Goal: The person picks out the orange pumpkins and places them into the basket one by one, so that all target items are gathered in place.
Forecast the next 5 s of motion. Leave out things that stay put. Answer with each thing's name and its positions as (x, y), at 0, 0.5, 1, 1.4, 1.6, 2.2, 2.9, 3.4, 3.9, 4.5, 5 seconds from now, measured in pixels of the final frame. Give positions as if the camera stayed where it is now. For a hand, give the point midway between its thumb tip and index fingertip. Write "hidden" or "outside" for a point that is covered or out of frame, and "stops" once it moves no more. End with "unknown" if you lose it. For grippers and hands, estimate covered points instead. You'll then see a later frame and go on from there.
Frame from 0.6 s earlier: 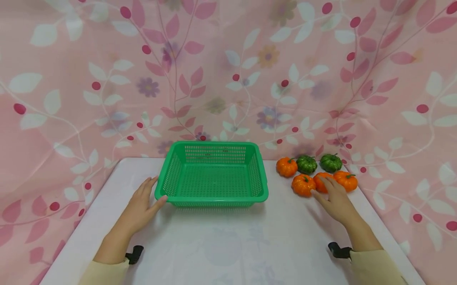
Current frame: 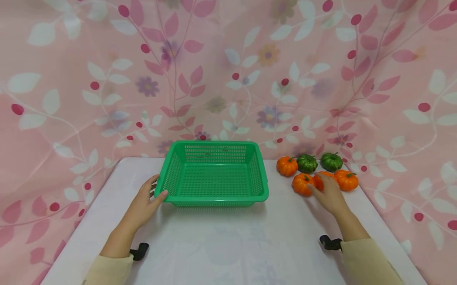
small orange pumpkin: (303, 185) (303, 185) (303, 185) (302, 186) (302, 186) (301, 186) (303, 184) (304, 180) (302, 174) (289, 166) (275, 157)
right hand: (311, 179) (307, 177) (304, 178) (303, 180) (303, 180) (302, 181) (305, 179) (306, 176) (303, 171) (291, 161) (278, 153)

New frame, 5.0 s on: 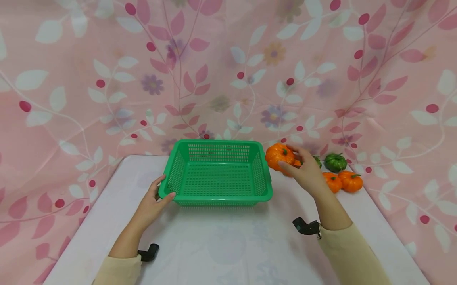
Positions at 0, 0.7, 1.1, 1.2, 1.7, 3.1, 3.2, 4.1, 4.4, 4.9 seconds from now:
small orange pumpkin: (279, 157) (252, 150) (234, 152) (230, 153) (212, 157) (198, 170) (197, 172) stops
right hand: (282, 153) (252, 146) (233, 148) (229, 149) (210, 153) (195, 166) (195, 168) (197, 170) (198, 168) (204, 162)

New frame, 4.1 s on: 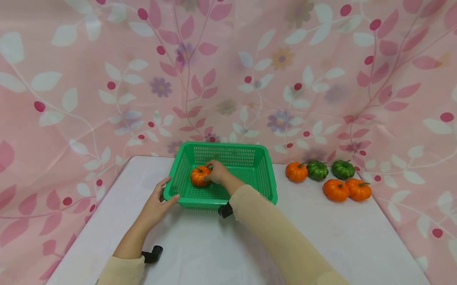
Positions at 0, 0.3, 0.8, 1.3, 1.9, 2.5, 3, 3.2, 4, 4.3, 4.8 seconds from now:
right hand: (202, 173) (203, 170) (209, 165) (214, 163) (239, 162) (268, 162) (296, 163) (307, 165) (339, 174) (342, 180) (343, 183)

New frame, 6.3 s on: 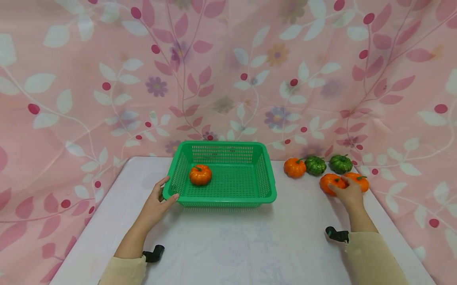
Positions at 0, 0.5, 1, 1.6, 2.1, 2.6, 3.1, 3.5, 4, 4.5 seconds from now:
small orange pumpkin: (332, 184) (330, 186) (329, 186) (332, 182) (331, 179) (325, 172) (310, 165) (296, 163) (280, 162) (266, 165)
right hand: (337, 180) (334, 182) (334, 182) (336, 178) (335, 175) (329, 168) (311, 161) (298, 159) (282, 160) (267, 163)

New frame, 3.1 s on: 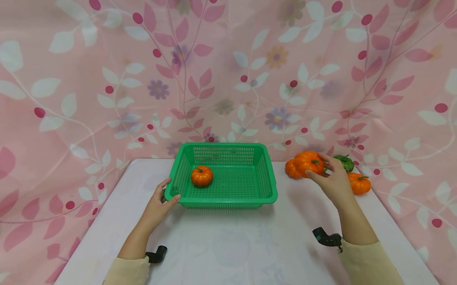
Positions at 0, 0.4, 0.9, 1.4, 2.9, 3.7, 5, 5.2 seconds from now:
small orange pumpkin: (309, 165) (295, 163) (279, 162) (266, 166) (234, 172) (222, 177) (218, 182) (217, 183)
right hand: (312, 162) (298, 159) (282, 160) (267, 164) (233, 170) (219, 174) (214, 179) (214, 180)

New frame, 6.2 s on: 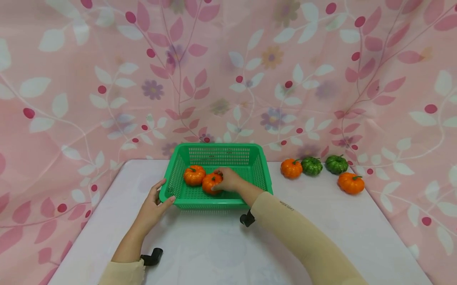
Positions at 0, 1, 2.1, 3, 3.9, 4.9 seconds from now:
right hand: (210, 181) (210, 180) (214, 171) (233, 174) (263, 168) (301, 166)

